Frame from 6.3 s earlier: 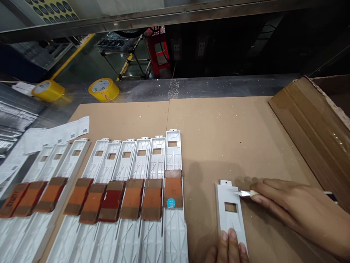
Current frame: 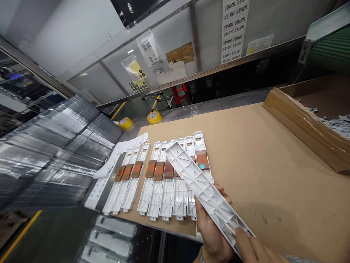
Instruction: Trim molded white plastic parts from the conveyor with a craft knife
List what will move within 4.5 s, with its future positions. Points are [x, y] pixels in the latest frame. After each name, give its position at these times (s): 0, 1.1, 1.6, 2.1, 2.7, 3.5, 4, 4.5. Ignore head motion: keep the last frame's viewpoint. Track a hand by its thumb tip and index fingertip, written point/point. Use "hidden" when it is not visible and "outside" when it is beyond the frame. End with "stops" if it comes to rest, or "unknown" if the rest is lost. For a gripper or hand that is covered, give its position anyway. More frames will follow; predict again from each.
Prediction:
white ribbed plastic panel: [207, 196] [194, 202] [158, 201] [158, 227] [157, 213] [141, 201] [146, 196] [143, 198]
craft knife: hidden [254, 184] [251, 177] [251, 177] [251, 177] hidden hidden hidden
left hand: [197, 194]/[218, 191] [175, 192]/[190, 184] [146, 204]/[158, 192] [146, 225]/[172, 228] [150, 218]/[170, 221] [129, 192]/[143, 186] [138, 190]/[151, 187] [131, 188]/[148, 183]

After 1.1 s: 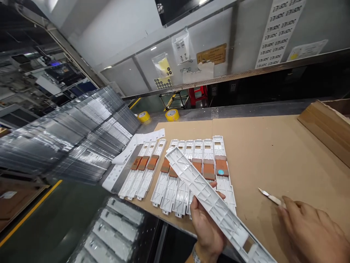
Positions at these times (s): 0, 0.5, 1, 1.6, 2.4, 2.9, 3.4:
white ribbed plastic panel: [216, 207] [179, 198] [180, 222] [176, 209] [156, 193] [160, 190] [158, 190]
craft knife: [280, 203] [278, 194] [278, 194] [278, 194] hidden hidden hidden
left hand: [196, 193]/[212, 188] [169, 198]/[182, 189] [170, 218]/[194, 226] [168, 212]/[188, 219] [146, 183]/[158, 179] [152, 182]/[165, 182] [148, 179]/[164, 178]
right hand: [279, 208]/[282, 204] [215, 217]/[207, 198] [207, 201]/[187, 190] [192, 216]/[177, 206] [163, 168]/[164, 159] [163, 164]/[166, 160] [158, 179]/[157, 159]

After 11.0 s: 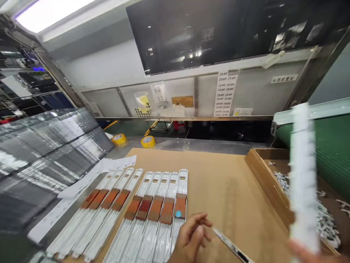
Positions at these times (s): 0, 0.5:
craft knife: [234, 248] [221, 245]
left hand: [202, 228]/[210, 216] [198, 255]/[193, 229]

